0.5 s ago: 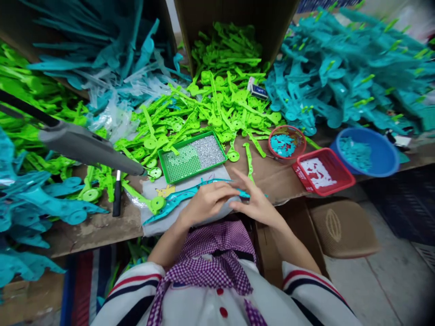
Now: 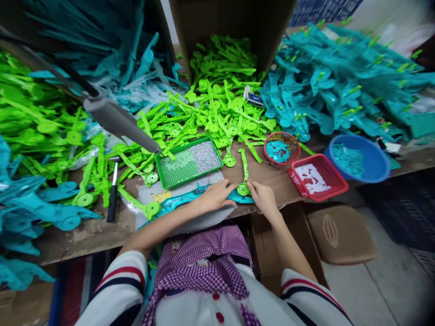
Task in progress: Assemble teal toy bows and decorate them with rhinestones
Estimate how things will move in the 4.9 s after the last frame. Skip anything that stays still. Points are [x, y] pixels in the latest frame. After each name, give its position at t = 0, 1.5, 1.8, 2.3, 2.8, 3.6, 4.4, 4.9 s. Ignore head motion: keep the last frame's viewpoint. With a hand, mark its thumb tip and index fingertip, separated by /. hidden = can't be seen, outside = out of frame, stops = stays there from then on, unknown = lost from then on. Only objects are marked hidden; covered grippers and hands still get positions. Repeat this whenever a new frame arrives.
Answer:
teal toy bow body: [197, 192] [201, 208] stops
green bow limb half, hollow side up: [245, 172] [239, 178] stops
left hand: [234, 201]/[237, 185] [234, 189]/[235, 190] [235, 190]/[235, 191] [237, 185]/[236, 187] [244, 184]/[240, 167] [245, 185]/[243, 164] [244, 185]/[243, 164] [241, 177]/[241, 171]
right hand: [247, 183]/[244, 183] [237, 188]/[236, 189] [237, 189]/[236, 190] [239, 185]/[239, 185] [245, 167]/[244, 168] [244, 167]/[245, 169] [242, 168]/[243, 164] [242, 168]/[242, 164]

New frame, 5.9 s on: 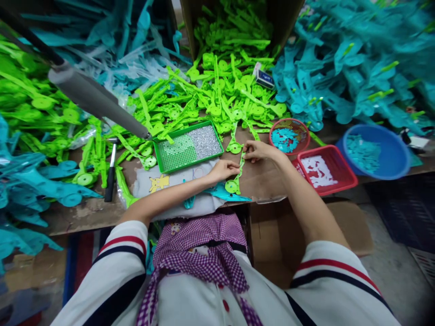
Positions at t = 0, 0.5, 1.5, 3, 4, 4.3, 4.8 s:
left hand: [240, 171]/[242, 168] [242, 175]/[246, 176] [241, 174]/[237, 172] [240, 159]/[241, 153] [241, 163]/[244, 155] stops
right hand: [240, 159]/[245, 152] [241, 159]/[245, 152] [241, 159]/[245, 152] [245, 165]/[244, 163] [249, 167]/[241, 161] stops

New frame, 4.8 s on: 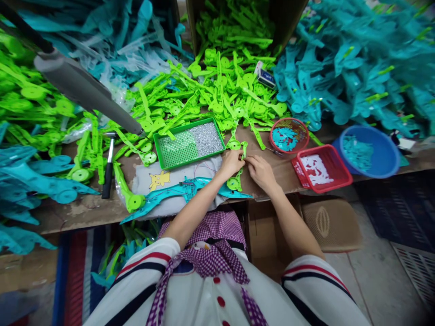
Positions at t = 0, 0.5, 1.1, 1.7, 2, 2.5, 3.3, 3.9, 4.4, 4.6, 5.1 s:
teal toy bow body: [188, 188] [188, 188] [188, 188] [188, 188] [188, 188] [188, 188] [184, 189] [189, 195] [189, 196] [190, 197] [188, 188]
left hand: [242, 162]/[245, 156] [234, 175]/[233, 175] [232, 187]/[238, 181] [224, 189]/[230, 184] [223, 191]/[229, 184] [221, 191]/[229, 186] [212, 191]/[219, 191] [211, 181]/[218, 186] [212, 181]/[217, 185] [210, 181]/[218, 184] [222, 214]/[227, 209]
right hand: [248, 165]/[240, 161] [242, 170]/[242, 164] [240, 170]/[242, 165] [240, 169]/[241, 165] [240, 169]/[240, 164] [233, 179]/[229, 176] [222, 189]/[219, 190] [222, 186]/[219, 189] [222, 186]/[220, 187] [236, 173]/[234, 169] [248, 188]/[247, 189]

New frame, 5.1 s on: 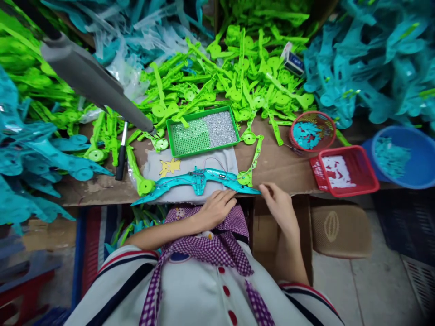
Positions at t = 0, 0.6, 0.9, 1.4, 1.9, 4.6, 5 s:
translucent plastic blade: hidden hidden hidden hidden hidden [169, 43] [271, 102]
left hand: [229, 208]/[235, 203] [234, 205]/[239, 201] [246, 169]/[248, 167] [243, 173]/[248, 170] [242, 174]/[248, 170] unknown
right hand: [259, 184]/[258, 185] [260, 186]/[258, 185] [252, 179]/[248, 174] [254, 177]/[246, 172] [256, 178]/[246, 173] [171, 56]/[169, 44] [271, 93]/[265, 99]

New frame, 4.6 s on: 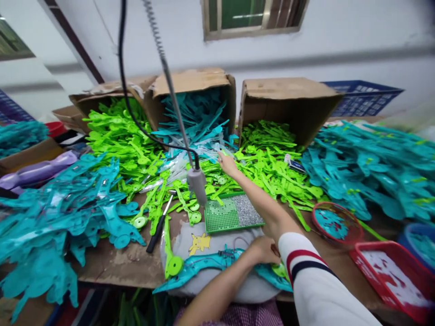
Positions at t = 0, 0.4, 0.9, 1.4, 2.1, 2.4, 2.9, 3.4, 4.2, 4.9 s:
translucent plastic blade: [219, 154] [304, 207] [333, 256] [339, 230] [303, 252] [299, 250] [294, 244] [294, 247] stops
right hand: [219, 160]/[218, 154] [298, 196]/[292, 196] [316, 250]/[315, 246] [319, 229]/[307, 212] [298, 245]/[295, 241] [294, 243]/[292, 240] [289, 245]/[293, 238] [296, 239]/[294, 238] [292, 227]/[286, 219] [293, 228]/[287, 220]

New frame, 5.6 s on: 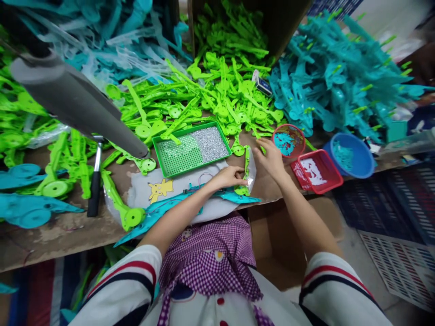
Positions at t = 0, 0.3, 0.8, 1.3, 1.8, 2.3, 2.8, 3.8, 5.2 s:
green bow limb cover with round end: [237, 139] [237, 139] [262, 133] [247, 156] [249, 159] [248, 160] [247, 162] [246, 174] [246, 172]
left hand: [246, 184]/[246, 171] [247, 184]/[245, 173] [245, 176]/[247, 167] [247, 168]/[247, 156] [253, 174]/[253, 164] [252, 177]/[252, 167] [250, 176]/[251, 170] [246, 185]/[248, 171] [244, 183]/[240, 183]
right hand: [251, 150]/[249, 141] [234, 151]/[235, 139] [265, 139]/[258, 132] [257, 184]/[256, 170] [254, 160]/[250, 149] [252, 160]/[246, 151] [250, 156]/[245, 149] stops

